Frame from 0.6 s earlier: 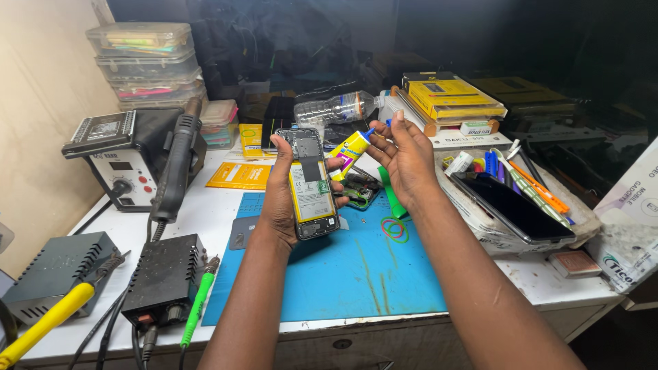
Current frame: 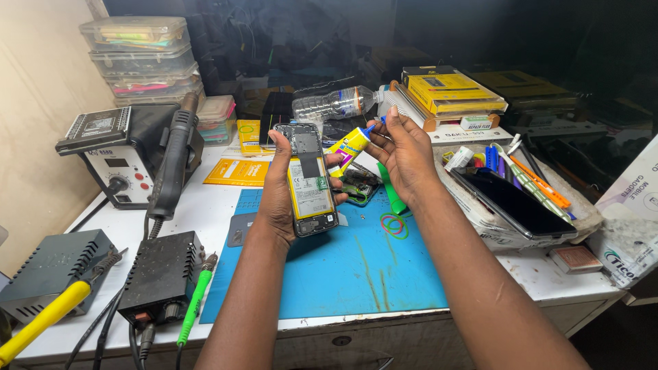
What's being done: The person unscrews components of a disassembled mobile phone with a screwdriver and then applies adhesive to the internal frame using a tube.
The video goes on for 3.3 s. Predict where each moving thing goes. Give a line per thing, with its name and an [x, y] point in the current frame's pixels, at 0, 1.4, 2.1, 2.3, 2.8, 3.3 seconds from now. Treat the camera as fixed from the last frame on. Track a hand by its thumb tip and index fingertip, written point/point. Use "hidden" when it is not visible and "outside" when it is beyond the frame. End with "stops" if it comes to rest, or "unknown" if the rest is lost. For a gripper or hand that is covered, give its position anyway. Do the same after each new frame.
opened phone with yellow-edged battery: [307, 180] [306, 180] [306, 180] [306, 180] [289, 173] [286, 172]
yellow adhesive tube with blue cap: [349, 147] [346, 148] [346, 147] [346, 149] [332, 155] [327, 151]
left hand: [269, 134]/[333, 156] [269, 135]/[331, 155] [269, 134]/[330, 156] [271, 135]/[329, 154] [249, 130]/[315, 147] [242, 134]/[300, 142]
right hand: [394, 109]/[381, 119] [393, 109]/[379, 120] [392, 109]/[379, 119] [383, 115]/[379, 122] [358, 137]/[367, 174] [357, 137]/[355, 160]

